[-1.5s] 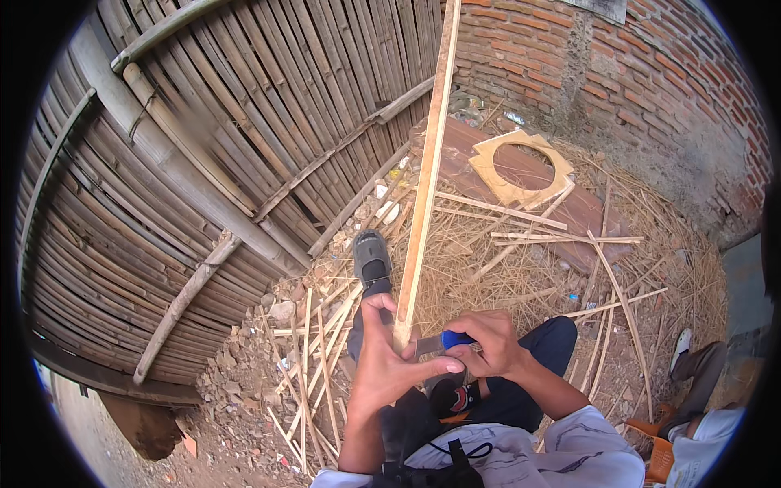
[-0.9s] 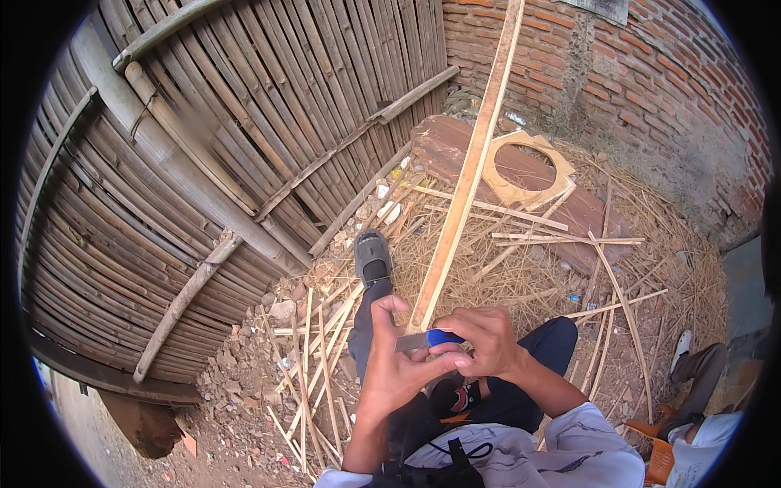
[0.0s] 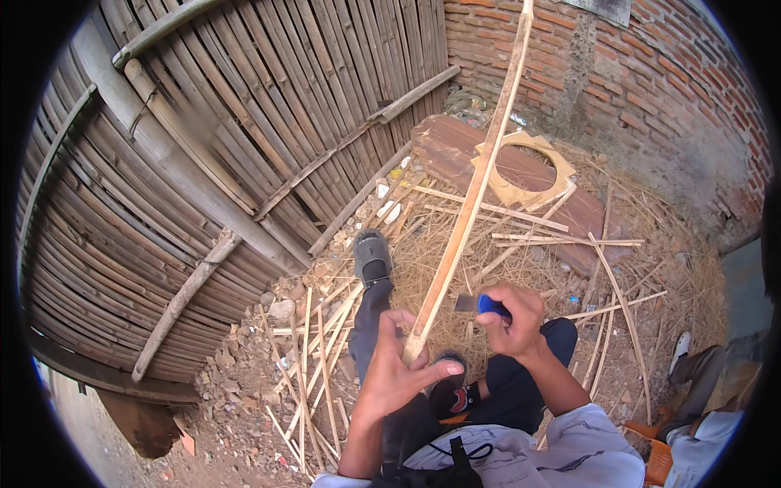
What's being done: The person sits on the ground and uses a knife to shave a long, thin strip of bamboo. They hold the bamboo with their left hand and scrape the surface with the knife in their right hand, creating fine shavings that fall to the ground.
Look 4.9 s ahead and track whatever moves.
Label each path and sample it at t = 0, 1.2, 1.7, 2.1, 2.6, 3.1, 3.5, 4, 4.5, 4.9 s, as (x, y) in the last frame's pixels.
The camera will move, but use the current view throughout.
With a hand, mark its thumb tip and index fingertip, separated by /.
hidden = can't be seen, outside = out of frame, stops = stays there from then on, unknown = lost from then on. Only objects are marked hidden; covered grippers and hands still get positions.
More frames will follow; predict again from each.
long bamboo strip: (480, 183) (476, 179) (478, 180) (490, 190) (468, 262) (503, 197) (512, 185) (516, 179) (493, 181) (471, 180)
blue-handled knife: (486, 305) (439, 338) (439, 334) (477, 279) (562, 187) (498, 258) (509, 248) (454, 338) (462, 309) (474, 313)
left hand: (456, 361)/(412, 319) (461, 363)/(407, 320) (456, 366)/(414, 329) (423, 361)/(419, 370) (371, 410)/(367, 423) (425, 355)/(412, 355) (420, 353)/(409, 360) (437, 352)/(438, 346) (419, 357)/(419, 366) (412, 358)/(411, 367)
right hand: (473, 313)/(485, 295) (433, 353)/(443, 329) (435, 342)/(446, 321) (465, 286)/(478, 273) (554, 175)/(549, 181) (474, 256)/(460, 248) (496, 257)/(486, 250) (442, 350)/(452, 327) (454, 317)/(465, 299) (460, 324)/(471, 305)

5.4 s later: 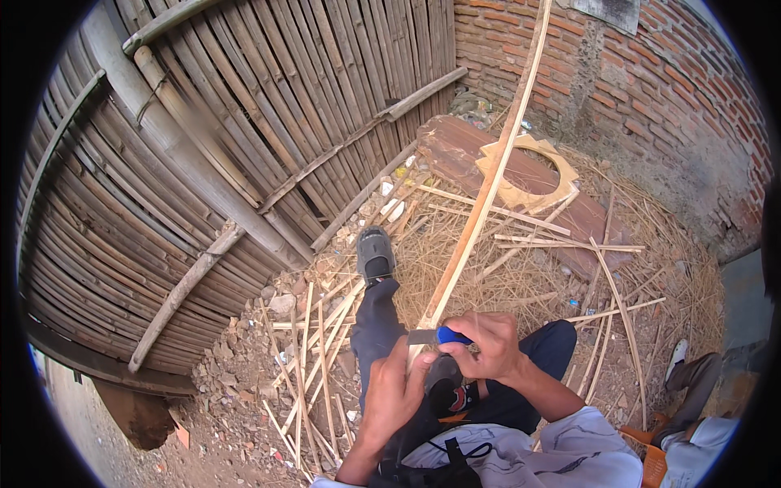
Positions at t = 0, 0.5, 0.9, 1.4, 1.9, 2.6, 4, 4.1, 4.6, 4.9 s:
long bamboo strip: (493, 179) (494, 185) (509, 182) (507, 183) (505, 216) (411, 208) (494, 185) (497, 207) (443, 239) (473, 184)
blue-handled knife: (445, 335) (493, 287) (452, 336) (449, 331) (530, 225) (528, 242) (462, 301) (511, 237) (543, 210) (518, 260)
left hand: (433, 350)/(421, 348) (428, 359)/(412, 366) (439, 352)/(419, 357) (430, 351)/(417, 358) (407, 377)/(396, 391) (360, 358)/(353, 370) (417, 355)/(408, 369) (412, 376)/(401, 389) (366, 388)/(357, 399) (403, 357)/(402, 381)
right hand: (438, 346)/(447, 327) (484, 293)/(491, 282) (441, 347)/(451, 329) (442, 340)/(454, 322) (524, 227)/(529, 223) (520, 238)/(526, 239) (450, 309)/(462, 292) (501, 243)/(509, 233) (540, 208)/(544, 206) (502, 268)/(498, 257)

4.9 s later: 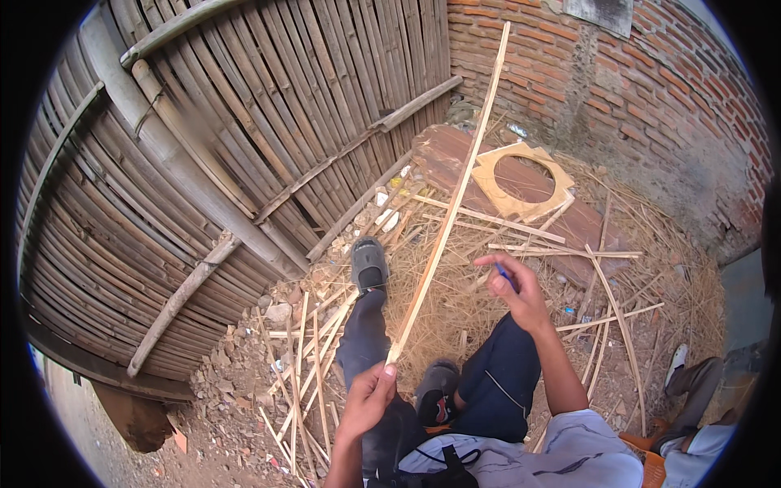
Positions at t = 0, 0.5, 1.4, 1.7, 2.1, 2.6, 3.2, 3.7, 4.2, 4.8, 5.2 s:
long bamboo strip: (459, 195) (478, 180) (481, 214) (492, 207) (479, 197) (480, 204) (503, 265) (467, 206) (520, 198) (505, 199) (496, 204)
blue-handled knife: (503, 271) (448, 336) (513, 276) (482, 317) (439, 355) (429, 353) (593, 221) (531, 297) (458, 340) (441, 344) (445, 328)
left hand: (389, 366)/(389, 390) (417, 351)/(422, 375) (404, 371)/(396, 385) (409, 370)/(402, 384) (402, 371)/(397, 381) (403, 377)/(398, 385) (366, 406)/(360, 414) (386, 367)/(378, 376) (424, 363)/(415, 371) (418, 365)/(405, 376) (413, 367)/(398, 381)
right hand: (487, 279)/(483, 268) (439, 348)/(448, 330) (507, 280)/(501, 271) (491, 316)/(464, 311) (426, 362)/(433, 347) (410, 363)/(427, 345) (586, 221)/(579, 224) (519, 311)/(533, 299) (449, 350)/(461, 330) (431, 357)/(445, 336) (447, 324)/(460, 308)

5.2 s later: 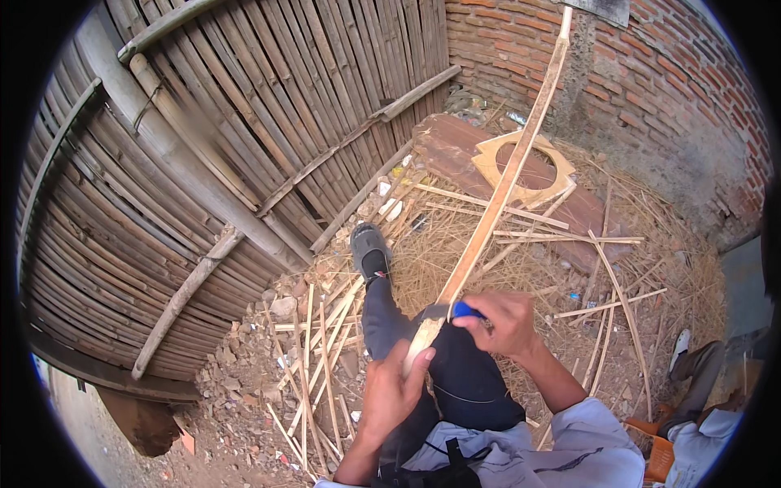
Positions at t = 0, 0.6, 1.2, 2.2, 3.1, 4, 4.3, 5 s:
long bamboo strip: (506, 185) (486, 245) (494, 184) (519, 237) (430, 261) (542, 217) (533, 208) (503, 187)
blue-handled knife: (460, 311) (584, 206) (446, 339) (525, 250) (605, 191) (546, 254) (535, 251) (451, 339)
left hand: (429, 353)/(414, 368) (375, 388)/(365, 395) (420, 357)/(424, 376) (377, 378)/(371, 376) (311, 391)/(307, 383) (406, 360)/(389, 349) (429, 357)/(407, 352) (464, 350)/(441, 341)
right hand: (462, 307)/(474, 291) (580, 208)/(574, 212) (436, 351)/(448, 332) (516, 251)/(523, 246) (595, 186)/(593, 190) (512, 245)/(514, 228) (527, 257)/(511, 240) (442, 349)/(451, 326)

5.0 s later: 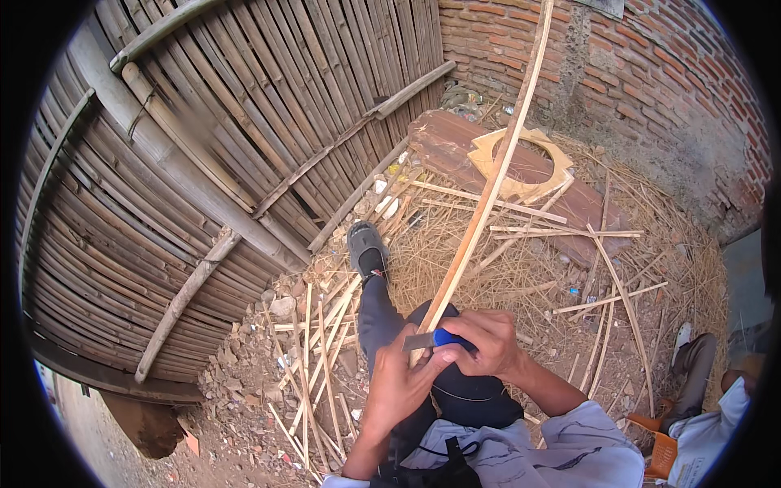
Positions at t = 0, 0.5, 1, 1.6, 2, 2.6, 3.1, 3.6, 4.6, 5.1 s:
long bamboo strip: (494, 183) (492, 182) (498, 221) (458, 221) (518, 207) (516, 185) (497, 185) (500, 208) (477, 207) (498, 188)
blue-handled knife: (443, 338) (436, 336) (517, 220) (535, 222) (501, 261) (465, 313) (446, 317) (496, 245) (537, 240) (459, 315)
left hand: (456, 349)/(434, 340) (439, 351)/(423, 345) (403, 374)/(392, 383) (379, 362)/(369, 374) (411, 347)/(396, 362) (423, 339)/(418, 338) (424, 338)/(419, 341) (407, 364)/(405, 375) (373, 370)/(382, 390) (419, 349)/(418, 363)
right hand: (434, 348)/(443, 325) (430, 345)/(439, 326) (513, 222)/(521, 213) (532, 223)/(532, 224) (473, 265)/(467, 247) (455, 321)/(466, 302) (435, 331)/(453, 309) (483, 256)/(492, 248) (541, 236)/(525, 239) (449, 325)/(461, 310)

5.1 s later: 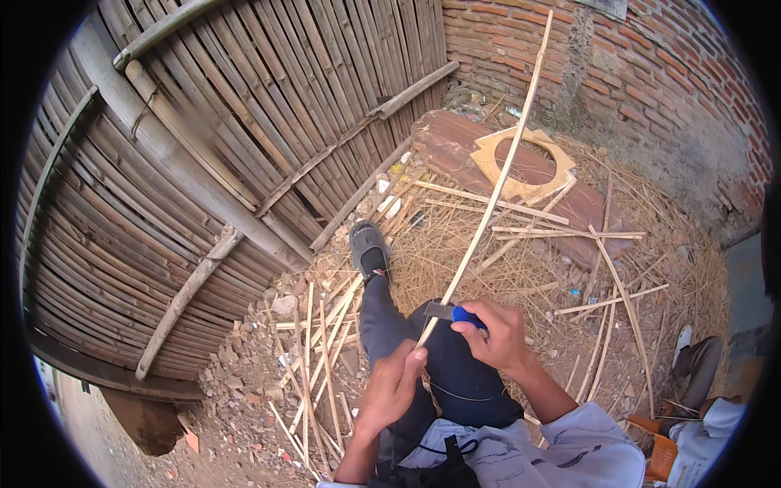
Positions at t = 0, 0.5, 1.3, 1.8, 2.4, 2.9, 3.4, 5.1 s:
long bamboo strip: (499, 188) (485, 188) (423, 195) (487, 186) (489, 235) (490, 236) (463, 232) (466, 183)
blue-handled knife: (460, 315) (443, 323) (570, 193) (458, 285) (546, 175) (555, 172) (531, 227) (475, 291)
left hand: (420, 348)/(418, 362) (425, 344)/(416, 353) (361, 358)/(367, 377) (398, 347)/(396, 362) (367, 378)/(363, 385) (364, 371)/(357, 377) (346, 357)/(338, 362) (375, 347)/(377, 354)
right hand: (450, 325)/(462, 309) (434, 334)/(446, 317) (565, 196)/(562, 198) (450, 293)/(463, 281) (529, 184)/(534, 181) (547, 174)/(552, 170) (518, 234)/(514, 232) (469, 299)/(477, 281)

